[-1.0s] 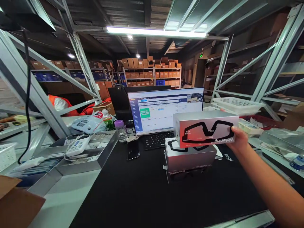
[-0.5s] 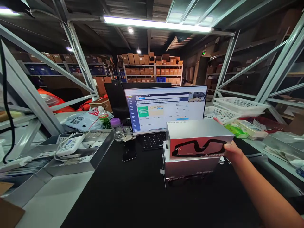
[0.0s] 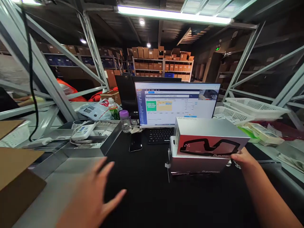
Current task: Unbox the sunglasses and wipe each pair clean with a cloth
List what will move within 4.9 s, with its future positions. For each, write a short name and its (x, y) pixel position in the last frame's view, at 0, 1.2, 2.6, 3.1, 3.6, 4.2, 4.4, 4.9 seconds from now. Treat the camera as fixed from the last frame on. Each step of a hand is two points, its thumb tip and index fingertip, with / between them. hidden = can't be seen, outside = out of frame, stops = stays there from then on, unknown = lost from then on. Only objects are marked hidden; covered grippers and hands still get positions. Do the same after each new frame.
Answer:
silver sunglasses box: (210, 138) (199, 141) (116, 191) (104, 190) (95, 191) (96, 181) stops
silver sunglasses box: hidden (84, 183) (64, 183) stops
silver sunglasses box sleeve: (197, 165) (197, 165) (197, 165) (197, 165) (189, 164) (193, 182) (174, 162) (173, 162)
right hand: (229, 154)/(221, 138) (212, 159)/(214, 139) outside/(127, 187) outside/(115, 201) (188, 180)/(174, 147) (196, 198)/(213, 156) (213, 178)/(210, 152) (206, 173)/(206, 170)

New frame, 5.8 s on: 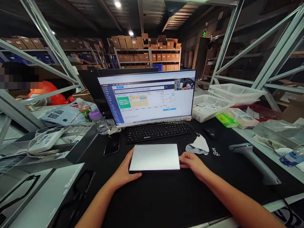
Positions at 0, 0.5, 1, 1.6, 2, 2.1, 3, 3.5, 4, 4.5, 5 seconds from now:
silver sunglasses box sleeve: (155, 160) (159, 162) (157, 164) (150, 166) (148, 164) (146, 164) (129, 166) (102, 164) (89, 184) (103, 177) (100, 178)
silver inner box tray: hidden hidden (185, 157) (183, 156) (186, 156) (184, 155) (181, 159) (176, 161) (170, 165) (170, 185) (166, 208)
left hand: (142, 171)/(136, 146) (143, 175)/(137, 152) (138, 180)/(133, 154) (130, 180)/(127, 156) (127, 181)/(124, 156) (126, 181)/(124, 156) (99, 183)/(104, 152) (69, 176)/(73, 150) (91, 189)/(80, 150) (102, 178)/(96, 153) (111, 163)/(94, 146)
right hand: (178, 157)/(182, 160) (182, 157)/(186, 158) (185, 157)/(190, 158) (189, 155)/(192, 157) (193, 154)/(194, 156) (193, 154)/(194, 156) (198, 160)/(198, 161) (192, 160)/(195, 161) (190, 175)/(185, 141) (189, 189)/(189, 173) (202, 227)/(193, 216)

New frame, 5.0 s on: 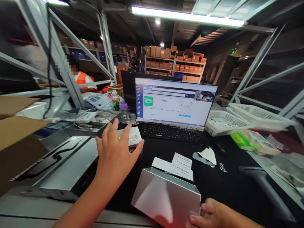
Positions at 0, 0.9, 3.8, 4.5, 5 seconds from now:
silver sunglasses box sleeve: (133, 142) (133, 142) (133, 142) (133, 142) (128, 147)
silver inner box tray: (167, 198) (159, 194) (167, 195) (181, 142) (177, 141)
white paper cards: (175, 167) (175, 167) (167, 203) hidden hidden
black zippered glasses case: hidden hidden (179, 161) (207, 141) hidden
left hand: (140, 140)/(131, 126) (124, 151)/(137, 138) (150, 207)/(143, 216) (171, 148)/(173, 144) (139, 150)/(115, 143)
right hand: (197, 226)/(191, 213) outside (188, 169)/(189, 149) (219, 144)/(214, 146) (198, 168)/(190, 160)

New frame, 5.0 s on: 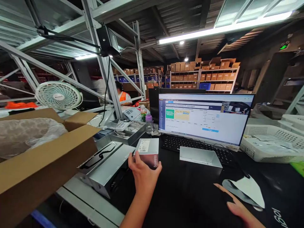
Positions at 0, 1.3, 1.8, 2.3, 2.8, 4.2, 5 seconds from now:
silver sunglasses box sleeve: (147, 156) (149, 149) stops
black zippered glasses case: hidden (197, 183) (184, 173) (186, 175) (188, 185) (174, 179) (187, 175)
left hand: (157, 160)/(137, 151) (197, 203)/(185, 167) (179, 187)/(180, 160) (182, 190)/(182, 161) (179, 200)/(184, 166) (167, 158)/(174, 159) (186, 183)/(185, 172)

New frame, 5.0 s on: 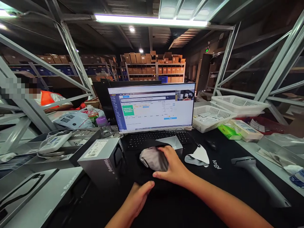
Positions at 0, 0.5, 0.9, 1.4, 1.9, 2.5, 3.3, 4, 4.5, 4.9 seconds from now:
black zippered glasses case: (153, 172) (155, 177) (157, 179) (167, 187) (171, 183) stops
grey drawstring pouch: (153, 158) (154, 164) (176, 139) (206, 123) (168, 153) (152, 171) (142, 186) (152, 165) (148, 171) (145, 175)
left hand: (154, 180)/(153, 168) (158, 181)/(156, 180) (159, 182)/(158, 183) (166, 192)/(170, 194) unknown
right hand: (154, 176)/(156, 150) (167, 170)/(164, 167) (179, 141)/(178, 136) (202, 126)/(206, 124) (177, 150)/(175, 144) (162, 167)/(162, 157) (161, 184)/(151, 187) (169, 160)/(163, 166) (169, 172)/(158, 166) (162, 186)/(159, 188)

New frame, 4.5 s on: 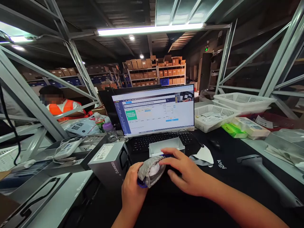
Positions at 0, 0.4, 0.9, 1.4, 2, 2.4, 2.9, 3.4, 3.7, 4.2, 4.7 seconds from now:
grey drawstring pouch: (151, 171) (148, 175) (149, 176) (157, 175) (158, 162) (152, 160) hidden hidden hidden hidden (149, 164)
clear-framed sunglasses: hidden hidden hidden hidden hidden (183, 137) (161, 158) (168, 152) (166, 159) (154, 150) (150, 145)
white protective paper strip: hidden hidden hidden hidden hidden hidden hidden hidden (169, 166) (155, 153) (168, 157)
left hand: (146, 176)/(142, 164) (147, 175)/(140, 164) (143, 175)/(140, 165) (151, 180)/(148, 168) (143, 164)/(145, 165) (141, 167)/(137, 161) (156, 174)/(148, 156) (164, 162)/(162, 154) (166, 153)/(163, 156) (150, 143)/(148, 147) (143, 139)/(141, 141)
right hand: (171, 172)/(159, 166) (163, 185)/(160, 187) (168, 183)/(163, 189) (168, 178)/(170, 181) (172, 156)/(169, 158) (194, 128)/(193, 130) (170, 151)/(171, 153) (177, 148)/(175, 150) (179, 144)/(178, 151) (176, 144)/(175, 140) (179, 152)/(177, 153)

